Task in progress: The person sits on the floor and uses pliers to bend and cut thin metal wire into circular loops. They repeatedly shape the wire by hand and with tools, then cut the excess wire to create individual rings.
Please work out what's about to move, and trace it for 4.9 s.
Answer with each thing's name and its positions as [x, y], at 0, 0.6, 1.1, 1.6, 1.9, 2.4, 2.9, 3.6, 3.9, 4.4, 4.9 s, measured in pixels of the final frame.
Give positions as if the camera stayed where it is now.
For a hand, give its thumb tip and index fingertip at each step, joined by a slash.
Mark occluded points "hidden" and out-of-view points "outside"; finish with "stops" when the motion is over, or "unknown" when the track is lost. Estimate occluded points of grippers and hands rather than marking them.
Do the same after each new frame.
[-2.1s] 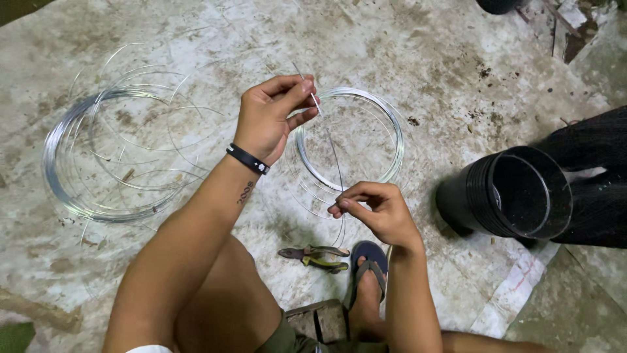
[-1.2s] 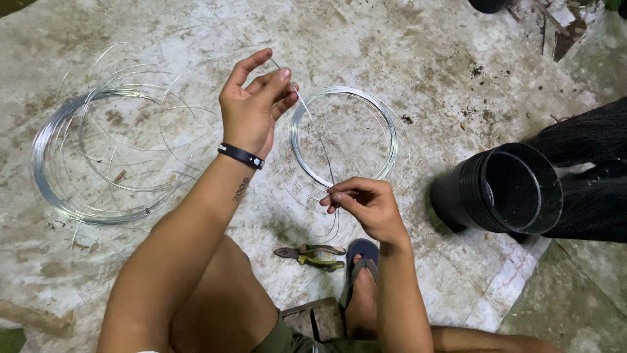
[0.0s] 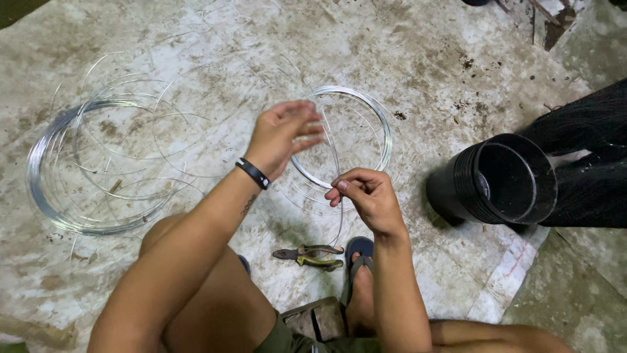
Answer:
long thin wire strand: [327, 132] [331, 138] [327, 130] [328, 127] [328, 127] [306, 111] [333, 128] [318, 113] [332, 127] [321, 120] [319, 111]
left hand: [309, 109]/[311, 105] [333, 140]/[334, 135] [330, 135]/[330, 129] [333, 143]/[332, 138] [338, 152]/[333, 158] [317, 121]/[310, 130] [338, 153]/[335, 154] [319, 121]/[320, 122] [334, 153]/[333, 145] [325, 135]/[324, 130] [321, 125]/[322, 117]
right hand: [340, 185]/[334, 185] [339, 174]/[332, 173] [336, 175]/[329, 174] [338, 171]/[330, 171] [338, 169]/[331, 167] [330, 169]/[326, 169] [338, 166]/[332, 165] [327, 167]/[321, 167] [334, 164]/[326, 162] [327, 165]/[321, 163] [325, 166]/[319, 166]

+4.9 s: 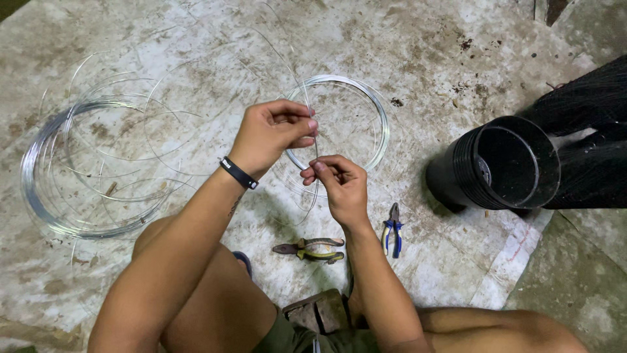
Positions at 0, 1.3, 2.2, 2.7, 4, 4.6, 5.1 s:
short curved wire piece: [316, 147] [346, 166] [363, 162] [372, 157] [358, 147] [340, 162] [347, 140]
long thin wire strand: [309, 108] [339, 175] [353, 174] [355, 172] [342, 153] [324, 158] [335, 138]
left hand: [310, 124]/[311, 115] [336, 157]/[337, 159] [351, 180]/[351, 182] [351, 178]/[351, 180] [336, 158]/[334, 158] [336, 164]/[332, 165] [338, 157]/[335, 151]
right hand: [319, 165]/[312, 165] [361, 151]/[354, 147] [382, 144]/[376, 138] [395, 141]/[388, 136] [409, 140]/[395, 144] [345, 166]/[347, 166] [358, 143]/[360, 150]

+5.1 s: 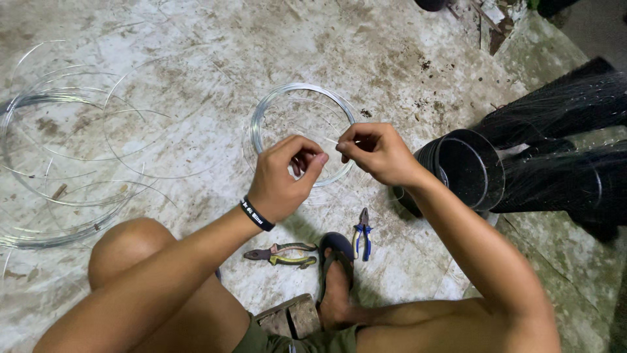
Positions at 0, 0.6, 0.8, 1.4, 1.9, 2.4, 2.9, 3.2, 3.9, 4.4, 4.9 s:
blue-handled pliers: [362, 230] [362, 230] [362, 230] [362, 230] [364, 230] [364, 200] [403, 156] [378, 161] [356, 160] stops
short curved wire piece: [330, 142] [316, 147] [312, 148] [309, 156] [312, 159] [324, 167] [333, 162] [333, 158] [336, 164] stops
long thin wire strand: [318, 139] [309, 131] [306, 128] [308, 138] [312, 170] [320, 180] [326, 180] [325, 178] [327, 184] stops
left hand: [323, 158]/[320, 152] [305, 130]/[308, 126] [303, 128]/[307, 124] [308, 136]/[309, 135] [314, 146]/[315, 145] [327, 159]/[327, 159] [334, 162]/[335, 163] [332, 162]/[333, 164] [334, 171]/[335, 172] stops
right hand: [340, 146]/[341, 153] [321, 157]/[317, 161] [315, 161]/[313, 163] [325, 162]/[316, 167] [344, 237]/[365, 243] [363, 210]/[358, 211] [396, 178]/[378, 168] [374, 176]/[370, 173] [357, 178]/[351, 162] [353, 180]/[348, 165] [353, 182]/[348, 167]

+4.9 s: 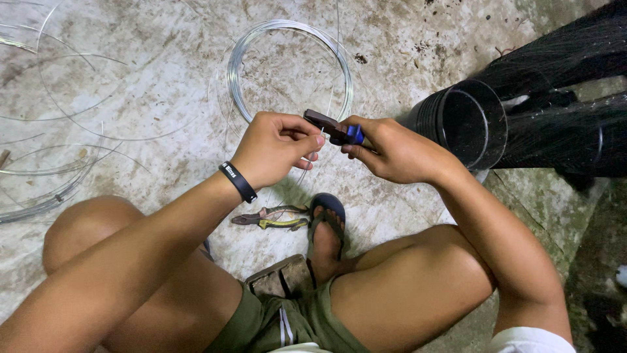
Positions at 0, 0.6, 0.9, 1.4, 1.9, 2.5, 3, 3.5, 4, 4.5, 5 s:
blue-handled pliers: [345, 133] [333, 134] [332, 134] [332, 134] [333, 135] [331, 133] [335, 127] [345, 123] [328, 126] [303, 111] [310, 126]
short curved wire piece: [321, 132] [312, 133] [311, 133] [311, 133] [312, 131] [310, 129] [312, 126] [321, 123] [310, 97] [285, 88] [263, 96]
long thin wire strand: [311, 155] [304, 154] [302, 155] [302, 154] [301, 154] [298, 151] [299, 150] [284, 131] [292, 103] [271, 82] [248, 89]
left hand: [321, 139]/[322, 140] [312, 138]/[312, 141] [311, 139]/[311, 143] [311, 137]/[312, 141] [312, 136]/[311, 140] [310, 133]/[309, 137] [306, 130]/[305, 132] [292, 107]/[302, 127] [305, 104]/[313, 95] [277, 83]/[282, 97] [256, 83]/[265, 98]
right hand: [345, 154]/[338, 134] [334, 151]/[328, 148] [332, 153]/[329, 147] [334, 154]/[329, 143] [325, 153]/[325, 145] [321, 148]/[327, 142] [326, 143]/[333, 137] [339, 140]/[347, 132] [326, 139]/[331, 125] [305, 124]/[303, 104] [327, 129]/[317, 119]

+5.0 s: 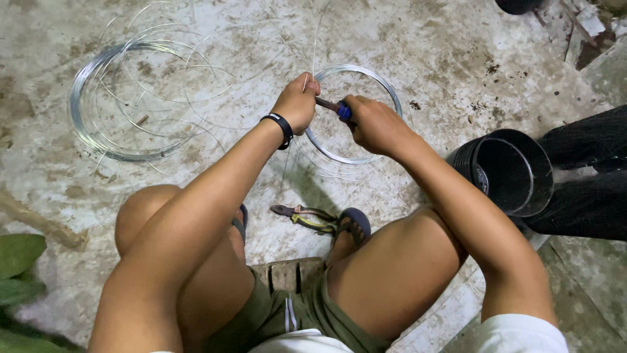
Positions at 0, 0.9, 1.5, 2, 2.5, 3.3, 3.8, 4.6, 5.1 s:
blue-handled pliers: [341, 111] [362, 84] [366, 79] [353, 77] [351, 89] [386, 104] [440, 185] [402, 233] [402, 233]
short curved wire piece: [315, 88] [347, 73] [355, 70] [343, 68] [338, 78] [368, 86] [330, 82] [343, 57] [363, 39]
long thin wire strand: [306, 83] [302, 99] [141, 29] hidden hidden hidden hidden hidden hidden
long thin wire strand: hidden hidden hidden [135, 33] [247, 48] [352, 72] [317, 90] [324, 81] [307, 87]
left hand: [312, 80]/[316, 93] [310, 101]/[314, 112] [134, 26]/[153, 25] [127, 40]/[132, 30] [254, 61]/[246, 69] [370, 90]/[373, 96] [347, 58]/[336, 78] [340, 67]/[330, 87] [312, 41]/[330, 54]
right hand: [355, 121]/[349, 112] [354, 89]/[342, 80] [361, 85]/[352, 77] [351, 84]/[342, 77] [345, 92]/[332, 83] [377, 112]/[371, 95] [428, 184]/[429, 182] [400, 46]/[408, 5] [414, 29]/[413, 23]

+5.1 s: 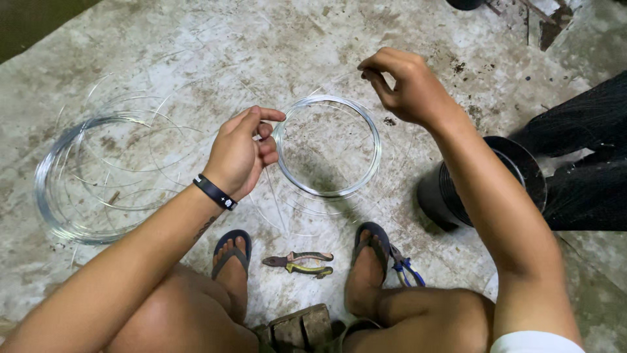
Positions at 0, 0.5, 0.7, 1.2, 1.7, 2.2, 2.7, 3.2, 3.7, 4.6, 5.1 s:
short curved wire piece: [312, 96] [300, 73] [297, 54] [280, 73] [271, 81] [263, 80] [268, 74] [358, 32] [323, 96] [316, 115] [324, 116]
long thin wire strand: [263, 157] [265, 138] [258, 118] [273, 89] [261, 79] [252, 78] [257, 71] [352, 43] [317, 97] [307, 112] [316, 114]
left hand: [257, 110]/[280, 118] [255, 103]/[267, 98] [257, 103]/[263, 98] [234, 79]/[241, 80] [223, 73]/[223, 72] [203, 66]/[185, 67] [191, 48]/[176, 50] [289, 8]/[278, 11] [282, 88]/[275, 84] [275, 110]/[268, 95] [288, 115]/[285, 106]
right hand: [363, 74]/[361, 69] [374, 46]/[374, 45] [372, 43]/[372, 44] [320, 80]/[319, 78] [312, 97]/[307, 97] [311, 102]/[302, 102] [324, 98]/[313, 97] [400, 58]/[385, 52] [345, 106]/[337, 97] [344, 122]/[338, 128] [349, 129]/[345, 132]

